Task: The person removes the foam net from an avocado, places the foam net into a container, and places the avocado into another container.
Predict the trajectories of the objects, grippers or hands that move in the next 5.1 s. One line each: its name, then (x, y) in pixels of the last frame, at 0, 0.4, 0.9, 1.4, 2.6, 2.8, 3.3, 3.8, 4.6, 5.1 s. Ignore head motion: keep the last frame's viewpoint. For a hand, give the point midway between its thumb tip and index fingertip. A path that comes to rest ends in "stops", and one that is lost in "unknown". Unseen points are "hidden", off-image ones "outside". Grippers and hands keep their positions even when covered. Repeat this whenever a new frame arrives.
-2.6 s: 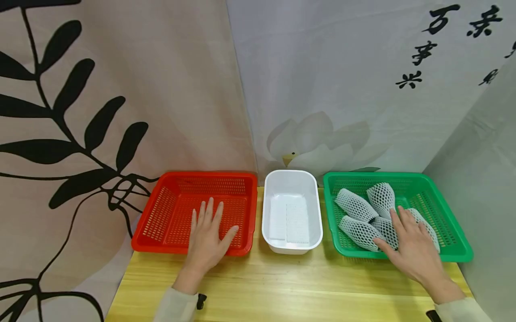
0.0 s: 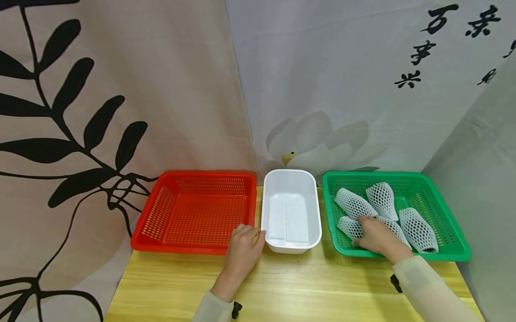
dark green avocado: (354, 230) (354, 231) (354, 231) (358, 227) (359, 234) (358, 236) (350, 246) (339, 258) (326, 274) (317, 281)
white foam net sleeve: (351, 228) (350, 229) (351, 229) (354, 226) (354, 230) (352, 232) (344, 243) (333, 255) (319, 271) (311, 279)
right hand: (349, 231) (349, 231) (350, 230) (353, 226) (349, 231) (347, 234) (338, 244) (329, 256) (316, 271) (308, 279)

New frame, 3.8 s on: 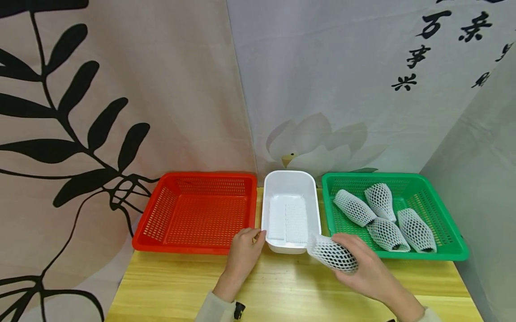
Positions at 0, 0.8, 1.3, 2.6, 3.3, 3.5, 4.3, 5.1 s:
dark green avocado: (339, 256) (325, 272) (317, 279) (311, 278) stops
white foam net sleeve: (332, 253) (319, 269) (310, 278) (306, 277) (305, 277) (305, 277) (309, 274) (311, 275)
left hand: (260, 232) (260, 233) (260, 233) (271, 262) (277, 269) (280, 270) (282, 271) (288, 274)
right hand: (328, 255) (316, 270) (308, 279) (305, 277) (303, 276) (304, 275) (313, 274) (313, 275)

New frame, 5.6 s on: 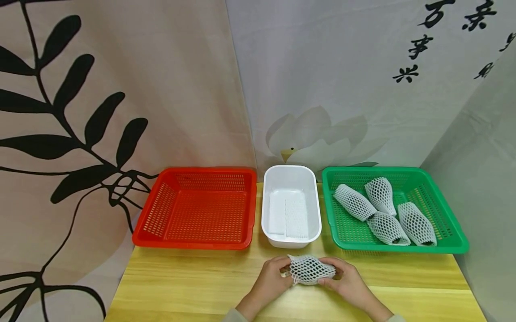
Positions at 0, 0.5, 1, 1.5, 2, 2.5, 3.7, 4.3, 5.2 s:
dark green avocado: (308, 269) (303, 270) (299, 271) (297, 271) (295, 272) (291, 273) (277, 266) (268, 258) (240, 236)
white foam net sleeve: (311, 270) (310, 271) (308, 271) (308, 271) (308, 271) (309, 271) (317, 268) (318, 261) (314, 232)
left hand: (290, 271) (292, 272) (292, 273) (295, 274) (294, 275) (288, 272) (273, 267) (262, 260) (237, 238)
right hand: (313, 270) (313, 271) (312, 272) (312, 273) (314, 271) (316, 272) (327, 268) (331, 261) (327, 239)

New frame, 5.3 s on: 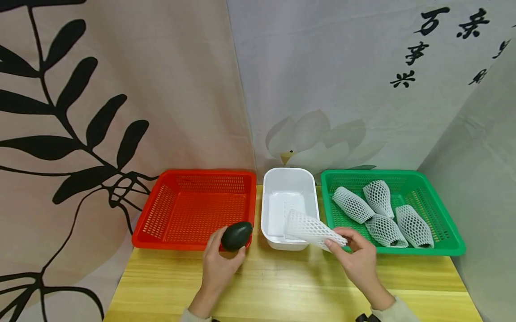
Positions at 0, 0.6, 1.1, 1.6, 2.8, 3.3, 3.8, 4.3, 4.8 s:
dark green avocado: (237, 235) (227, 227) (224, 226) (221, 225) (224, 226) (232, 229) stops
white foam net sleeve: (311, 230) (307, 214) (302, 204) (296, 199) (291, 195) (297, 224) stops
left hand: (234, 238) (224, 229) (220, 226) (218, 228) (219, 233) (219, 233) (218, 229) (218, 227) (219, 224)
right hand: (325, 238) (319, 226) (311, 217) (304, 211) (292, 203) (294, 209) (320, 205) (341, 210) (360, 214)

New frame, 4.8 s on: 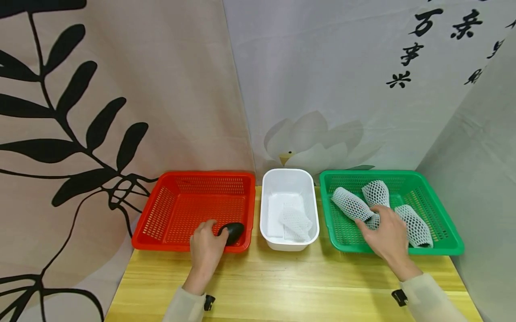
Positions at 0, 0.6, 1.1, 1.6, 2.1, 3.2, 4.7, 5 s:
avocado in white foam net: (375, 223) (375, 223) (379, 226) (379, 225) (379, 224) (379, 215) (364, 218) (354, 226)
left hand: (218, 225) (224, 223) (234, 224) (245, 227) (256, 229) stops
right hand: (359, 214) (371, 221) (375, 225) (376, 224) (377, 224) (377, 217) (360, 218) (352, 226)

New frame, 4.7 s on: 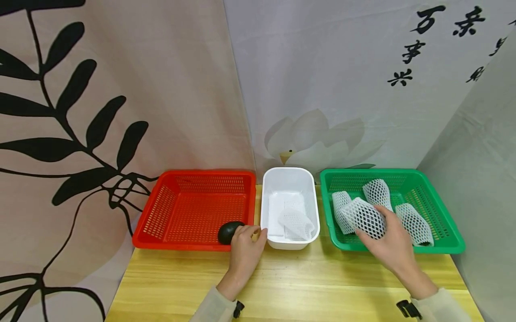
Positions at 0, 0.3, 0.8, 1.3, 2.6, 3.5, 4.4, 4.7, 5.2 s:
avocado in white foam net: (365, 217) (356, 226) (347, 237) (336, 248) (309, 273) (304, 274) (308, 275) stops
left hand: (260, 230) (260, 230) (260, 230) (258, 232) (271, 261) (277, 271) (279, 271) (281, 272) (287, 275)
right hand: (361, 218) (353, 225) (343, 238) (334, 249) (307, 272) (300, 273) (308, 274) stops

